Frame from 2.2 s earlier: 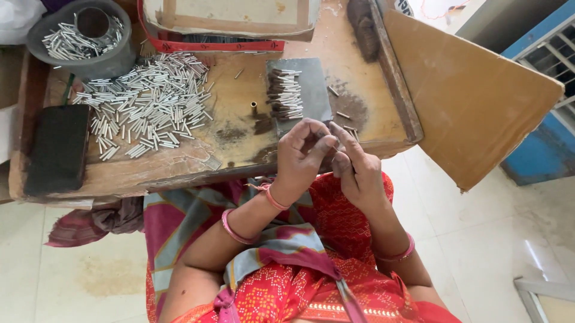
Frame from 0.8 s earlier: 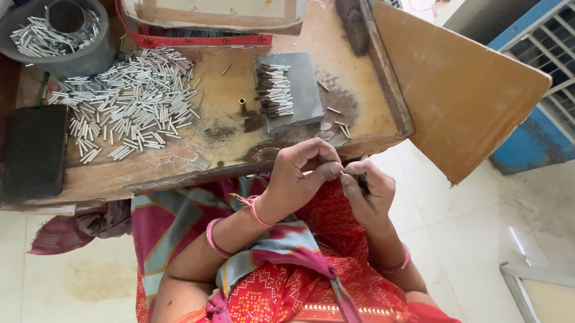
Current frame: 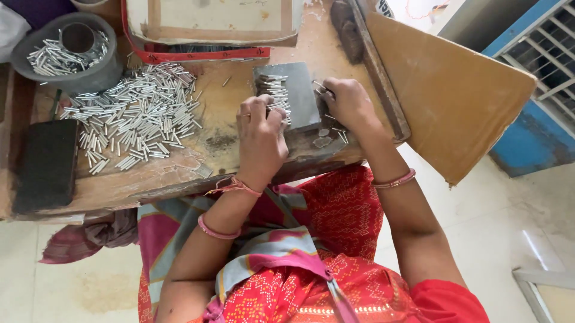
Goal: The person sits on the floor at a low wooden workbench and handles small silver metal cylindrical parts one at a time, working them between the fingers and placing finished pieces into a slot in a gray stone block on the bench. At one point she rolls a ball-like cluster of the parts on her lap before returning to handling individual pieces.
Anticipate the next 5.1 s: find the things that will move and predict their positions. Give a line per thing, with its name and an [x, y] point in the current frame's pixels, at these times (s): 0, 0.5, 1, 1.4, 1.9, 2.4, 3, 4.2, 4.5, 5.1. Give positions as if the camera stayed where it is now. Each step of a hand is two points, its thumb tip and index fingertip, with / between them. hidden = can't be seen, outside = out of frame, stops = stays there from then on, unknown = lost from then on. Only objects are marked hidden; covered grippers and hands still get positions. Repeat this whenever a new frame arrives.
small silver pin: [319, 85] [327, 130] [319, 150] [315, 168] [325, 173] [325, 172] [323, 180] [323, 178] [296, 145] hidden
left hand: [284, 126]/[284, 115] [325, 160]/[327, 149] [313, 141]/[312, 140] [315, 163]/[313, 159] [320, 172]/[322, 167] [313, 166]/[318, 162] [317, 171]/[317, 171] [323, 180]/[320, 174] [293, 152]/[295, 147] [297, 122]/[295, 107]
right hand: [323, 91]/[328, 86] [334, 144]/[335, 138] [334, 161]/[325, 145] [326, 173]/[322, 148] [332, 178]/[337, 176] [335, 180]/[338, 181] [334, 184]/[336, 184] [335, 179]/[335, 179] [339, 115]/[342, 114] [340, 125]/[345, 121]

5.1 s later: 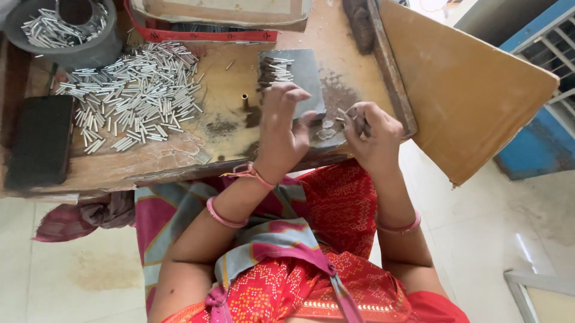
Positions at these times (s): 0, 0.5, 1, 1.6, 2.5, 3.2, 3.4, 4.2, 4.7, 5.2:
small silver pin: [343, 112] [331, 138] [319, 152] [324, 161] [328, 167] hidden hidden hidden hidden hidden
small silver pin: hidden hidden hidden hidden hidden [341, 115] [347, 110] [330, 132] [324, 157] [332, 168]
small silver pin: hidden hidden hidden hidden hidden [356, 106] [352, 104] [335, 97] stops
left hand: [305, 110]/[304, 94] [325, 131]/[323, 130] [305, 136]/[303, 133] [319, 154]/[318, 155] [322, 162]/[317, 156] [311, 115]/[316, 108] [337, 126]/[339, 116] [324, 122]/[321, 121] [303, 138]/[303, 135] [324, 161]/[324, 161]
right hand: [350, 116]/[355, 111] [342, 147]/[333, 127] [334, 166]/[323, 150] [329, 167]/[334, 169] [331, 171]/[332, 169] [348, 120]/[355, 118] [342, 119]/[351, 116] [340, 136]/[338, 113] [335, 165]/[325, 150] [333, 173]/[340, 175]

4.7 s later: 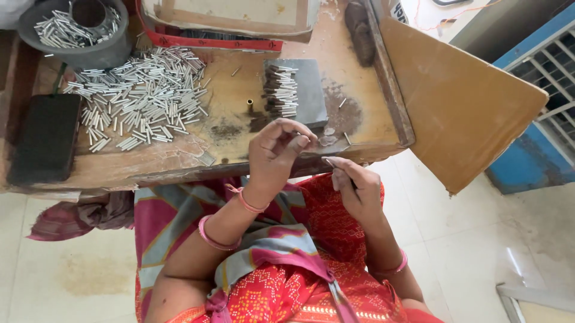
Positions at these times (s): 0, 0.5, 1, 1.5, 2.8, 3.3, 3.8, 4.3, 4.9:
small silver pin: [327, 161] [334, 172] [343, 169] [343, 176] hidden hidden hidden hidden hidden
small silver pin: [347, 138] [347, 138] [347, 138] [347, 138] [342, 149] [322, 151] [321, 167] [321, 169] [326, 169]
left hand: [309, 140]/[310, 137] [328, 163]/[328, 164] [336, 171]/[337, 157] [335, 167]/[332, 166] [332, 169]/[336, 156] [314, 139]/[314, 139] [316, 154]/[314, 152] [318, 163]/[316, 161] [319, 172]/[326, 168]
right hand: [338, 168]/[329, 153] [336, 176]/[343, 178] [342, 173]/[349, 177] [339, 179]/[348, 181] [341, 155]/[343, 151] [334, 160]/[326, 146] [329, 172]/[327, 148] [327, 173]/[325, 150] [328, 174]/[331, 172]

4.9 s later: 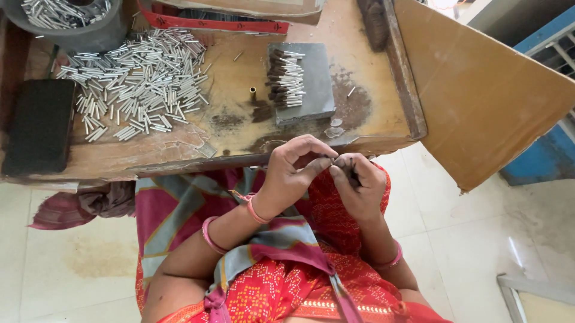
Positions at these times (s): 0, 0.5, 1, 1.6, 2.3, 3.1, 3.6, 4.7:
small silver pin: [334, 160] [336, 158] [332, 160] [324, 126] [306, 97] stops
small silver pin: [351, 92] [351, 92] [351, 92] [351, 92] [341, 128] [335, 151] [343, 158] [344, 175]
left hand: [327, 163]/[335, 159] [328, 159]/[324, 153] [331, 163]/[321, 159] [318, 130]/[319, 125] [336, 129]/[335, 125] [324, 142]/[323, 139] [333, 154]/[335, 153] [340, 169]/[336, 164]
right hand: [336, 165]/[340, 162] [338, 163]/[341, 164] [335, 164]/[338, 163] [358, 103]/[359, 113] [343, 134]/[346, 128] [337, 155]/[333, 129] [340, 161]/[348, 163] [343, 177]/[348, 174]

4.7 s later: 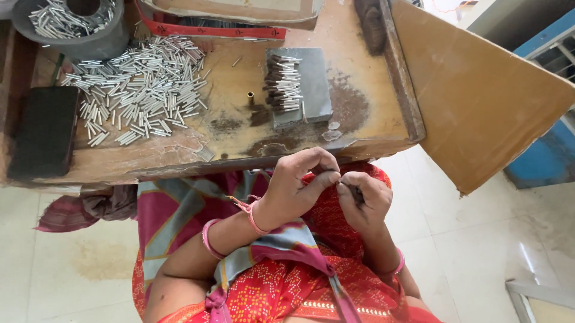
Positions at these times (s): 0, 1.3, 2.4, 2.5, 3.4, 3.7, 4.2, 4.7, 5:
bunch of silver pins with brown tips: [284, 83] [284, 83] [284, 75] [285, 74] [292, 83] [294, 86] [294, 85] [302, 95] [294, 90]
thin black pencil-like tool: hidden [398, 97] [371, 85] stops
left hand: [336, 175]/[332, 170] [279, 60]/[279, 57] [252, 12]/[270, 13] [258, 14]/[276, 15] [269, 49]/[277, 40] [237, 38]/[249, 35] [283, 31]/[283, 32] [303, 41]/[292, 25] [303, 53]/[288, 30]
right hand: [342, 182]/[346, 179] [350, 79]/[353, 60] [282, 50]/[274, 31] [285, 48]/[277, 31] [298, 53]/[293, 42] [299, 53]/[294, 44] [296, 53]/[291, 45] [304, 38]/[298, 28] [323, 28]/[303, 22]

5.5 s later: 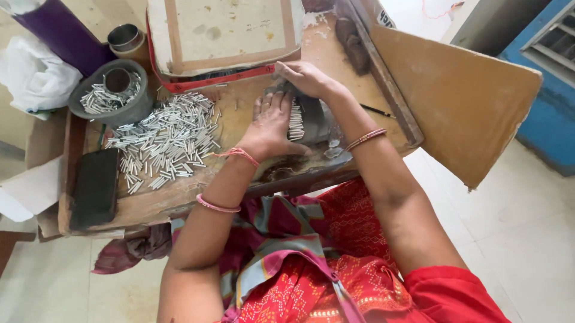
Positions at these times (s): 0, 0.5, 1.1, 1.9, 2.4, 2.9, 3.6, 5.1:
bunch of silver pins with brown tips: [296, 119] [294, 121] [294, 115] [296, 123] [299, 126] [302, 134] [313, 242] [282, 110]
left hand: [308, 156]/[287, 89] [305, 154]/[285, 90] [308, 149]/[285, 88] [302, 152]/[287, 84] [300, 161]/[291, 96] [304, 143]/[298, 108] [325, 254]/[326, 243] [284, 111]/[279, 110]
right hand: [278, 66]/[276, 76] [299, 91]/[304, 87] [307, 104]/[313, 97] [296, 109]/[294, 104] [309, 84]/[301, 75] [309, 89]/[296, 79] [327, 239]/[308, 213] [354, 141]/[353, 136]

